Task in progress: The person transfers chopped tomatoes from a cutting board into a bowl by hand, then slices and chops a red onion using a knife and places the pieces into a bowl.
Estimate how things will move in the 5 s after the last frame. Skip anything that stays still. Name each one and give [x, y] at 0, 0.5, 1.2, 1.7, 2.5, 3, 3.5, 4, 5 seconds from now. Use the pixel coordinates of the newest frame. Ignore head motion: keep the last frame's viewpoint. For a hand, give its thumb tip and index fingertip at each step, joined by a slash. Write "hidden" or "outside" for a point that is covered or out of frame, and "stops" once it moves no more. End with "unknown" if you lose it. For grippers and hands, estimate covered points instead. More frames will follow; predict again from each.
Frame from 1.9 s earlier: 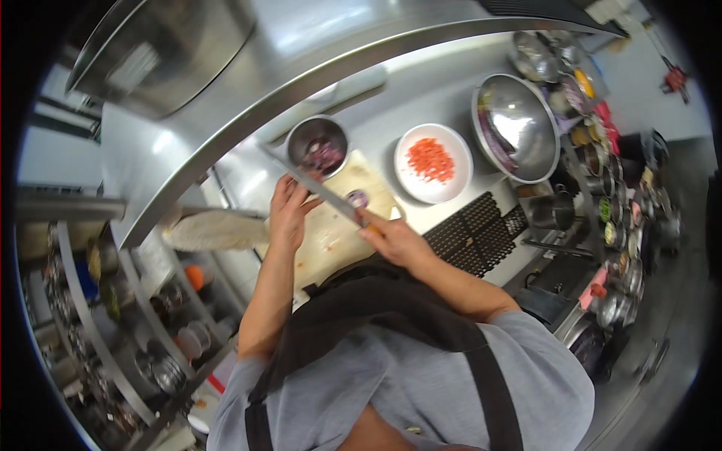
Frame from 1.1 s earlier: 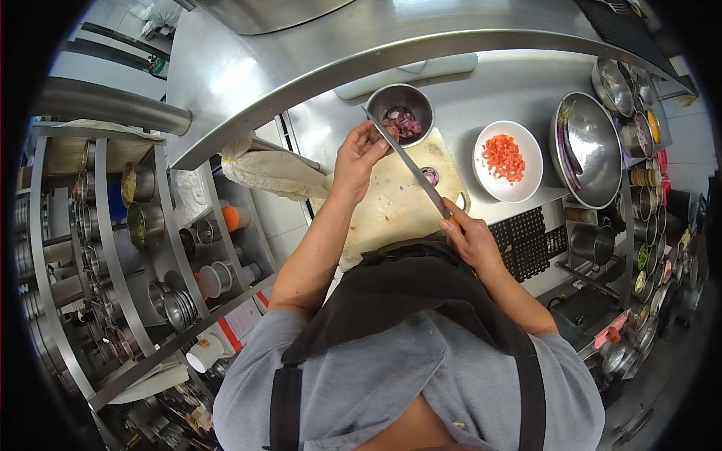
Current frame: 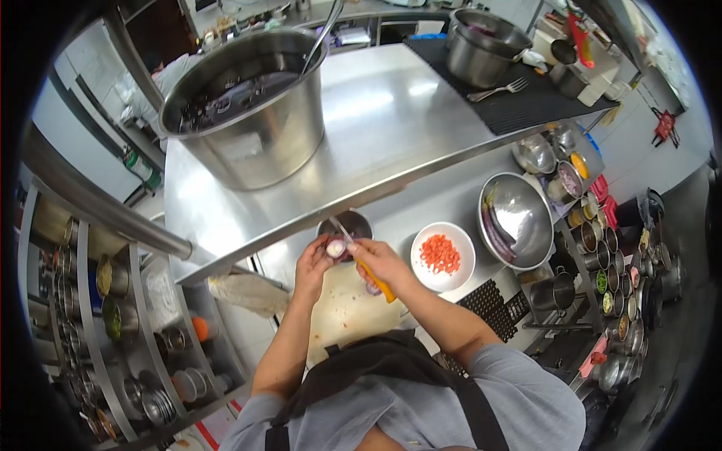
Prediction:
chef's knife with orange handle: [359, 257] [358, 258] [366, 256] [347, 252] [337, 267] [353, 258] [335, 261] [342, 261] [331, 261]
whole red onion: [336, 248] [337, 250] [329, 254] [318, 259] [315, 254] [340, 264] [338, 254] [337, 265] [330, 260]
left hand: [332, 261]/[327, 235] [345, 262]/[331, 235] [340, 265]/[324, 240] [330, 268]/[314, 244] [331, 262]/[315, 244] [348, 272]/[333, 250] [333, 269]/[337, 244] [337, 275]/[343, 252] [329, 269]/[336, 245]
right hand: [351, 246]/[346, 253] [349, 249]/[348, 259] [350, 238]/[353, 242] [339, 239]/[341, 228] [341, 281]/[345, 266] [348, 254]/[346, 251] [345, 285]/[351, 249] [351, 283]/[348, 255] [348, 283]/[342, 249]

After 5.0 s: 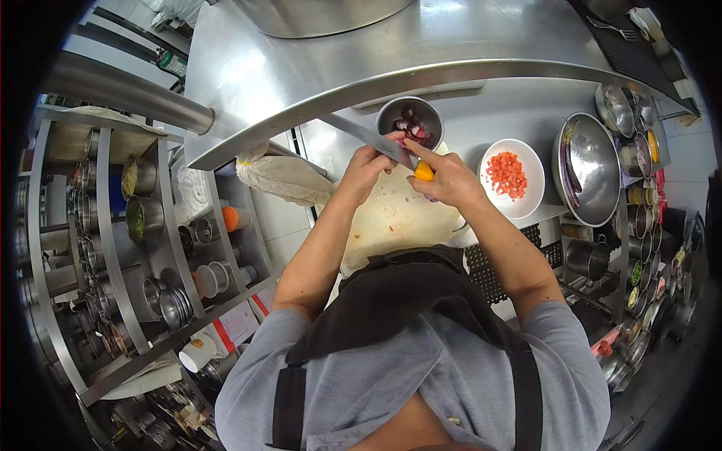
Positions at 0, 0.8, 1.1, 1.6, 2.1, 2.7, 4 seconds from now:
chef's knife with orange handle: [395, 152] [418, 155] [418, 153] [431, 150] [415, 159] [425, 145] [422, 150]
left hand: [389, 162]/[402, 135] [395, 156]/[397, 134] [392, 157]/[394, 136] [381, 156]/[385, 137] [391, 151]/[387, 138] [385, 155]/[381, 134] [392, 143]/[385, 133]
right hand: [411, 182]/[409, 140] [413, 174]/[415, 142] [411, 171]/[409, 142] [418, 167]/[425, 140] [407, 177]/[406, 152] [412, 155]/[412, 136] [411, 164]/[412, 142]

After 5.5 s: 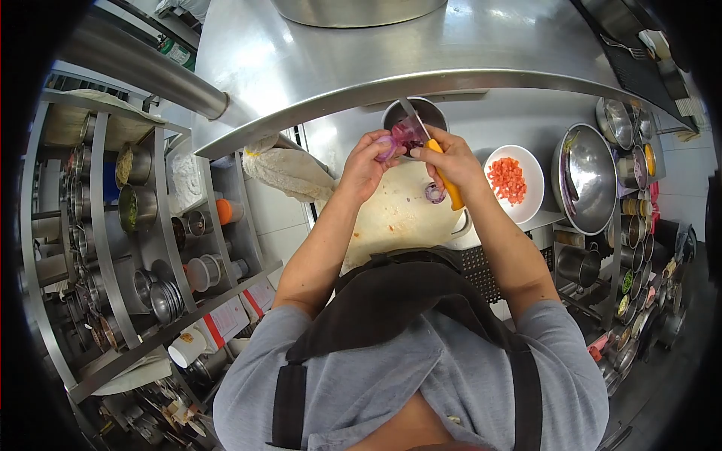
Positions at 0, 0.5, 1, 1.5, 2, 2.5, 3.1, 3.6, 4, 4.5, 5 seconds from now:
chef's knife with orange handle: [429, 141] [441, 139] [502, 219] [517, 196] [547, 179] [553, 182] [533, 199] [458, 231] [432, 246] [427, 253] [420, 253]
whole red onion: [386, 147] [376, 166] [472, 183] hidden hidden hidden hidden hidden hidden hidden hidden
cut red onion piece: hidden hidden hidden hidden hidden hidden [669, 144] [384, 190] [387, 194] [390, 211] [392, 212]
left hand: [385, 144]/[387, 130] [363, 152]/[386, 153] [476, 212]/[489, 163] unknown
right hand: [413, 154]/[413, 132] [427, 148]/[438, 122] [491, 229]/[498, 209] [521, 229]/[520, 204] [558, 216]/[552, 190] [562, 214]/[556, 187] [533, 222]/[531, 196] [464, 268]/[469, 243] [438, 281]/[443, 268] [429, 283]/[436, 270] [424, 276]/[426, 266]

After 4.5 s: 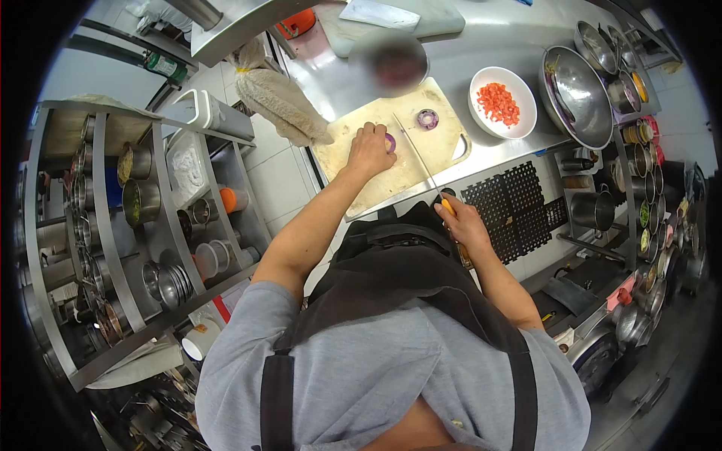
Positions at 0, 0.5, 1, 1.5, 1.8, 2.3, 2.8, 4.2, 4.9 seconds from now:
chef's knife with orange handle: [430, 177] [422, 177] [426, 179] [425, 168] [416, 157] [420, 159] [467, 146] [434, 188] [436, 191]
cut red onion piece: [386, 143] [388, 144] [392, 143] [394, 139] [394, 139] hidden hidden [388, 151] [383, 158]
left hand: [386, 154]/[383, 132] [393, 153]/[387, 134] [398, 150]/[390, 134] [400, 148]/[392, 132] [398, 147]/[390, 132] [391, 147]/[388, 140] [409, 122]/[408, 116] [387, 161]/[390, 137] [363, 173]/[370, 151]
right hand: [437, 207]/[443, 196] [430, 198]/[432, 193] [437, 203]/[437, 196] [438, 194]/[439, 187] [428, 178]/[430, 174] [429, 174]/[430, 161] [476, 178]/[474, 172] [440, 211]/[445, 196] [443, 215]/[448, 201]

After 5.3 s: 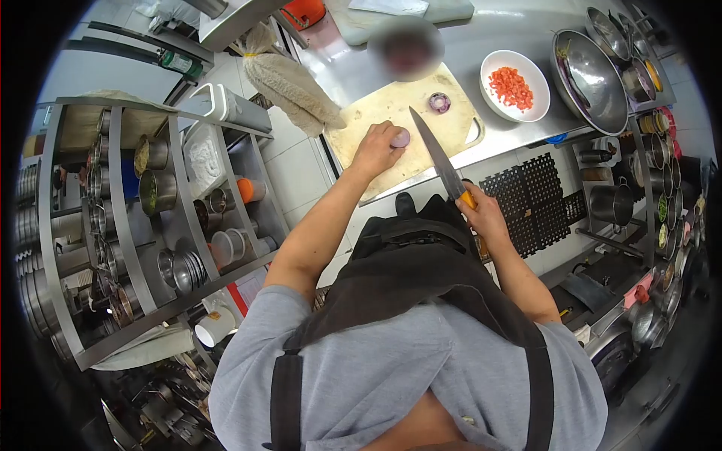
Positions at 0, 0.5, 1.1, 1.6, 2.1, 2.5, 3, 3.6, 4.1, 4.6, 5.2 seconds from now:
chef's knife with orange handle: [449, 177] [449, 176] [437, 168] [428, 159] [419, 150] [415, 149] [397, 137] [430, 150] [432, 157] [427, 159] [418, 157]
left hand: [401, 147]/[400, 127] [399, 136]/[397, 121] [396, 141]/[399, 130] [396, 141]/[398, 132] [395, 142]/[397, 136] [396, 144]/[396, 140] [392, 146]/[390, 137] [403, 150]/[406, 133] [401, 150]/[397, 133] stops
right hand: [459, 202]/[463, 184] [457, 203]/[461, 178] [445, 194]/[448, 169] [435, 181]/[437, 160] [426, 172]/[429, 149] [421, 170]/[423, 148] [398, 161]/[402, 135] [435, 177]/[441, 151] [438, 181]/[441, 158] [433, 183]/[435, 158] [421, 177]/[424, 154]

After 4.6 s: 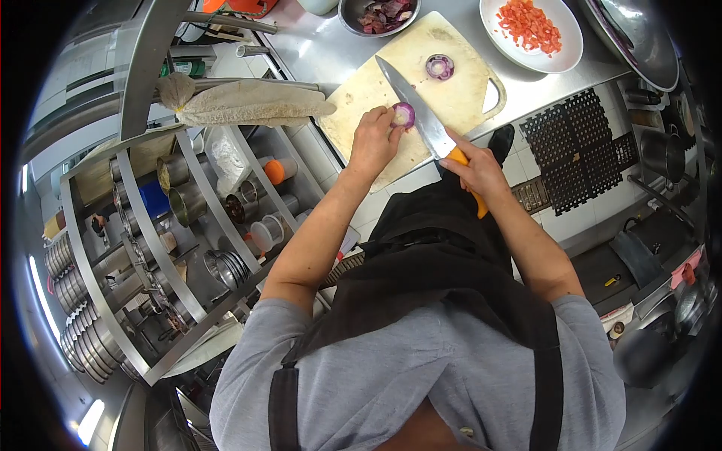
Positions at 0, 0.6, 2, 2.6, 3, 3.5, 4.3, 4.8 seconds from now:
chef's knife with orange handle: [434, 134] [422, 134] [443, 141] [440, 143] [438, 145] [406, 133] [427, 131] [414, 134]
right hand: [444, 164]/[445, 131] [428, 159]/[430, 128] [454, 175]/[456, 138] [450, 174]/[451, 138] [450, 176]/[449, 140] [432, 167]/[420, 133] [454, 177]/[448, 146] [434, 154]/[444, 157]

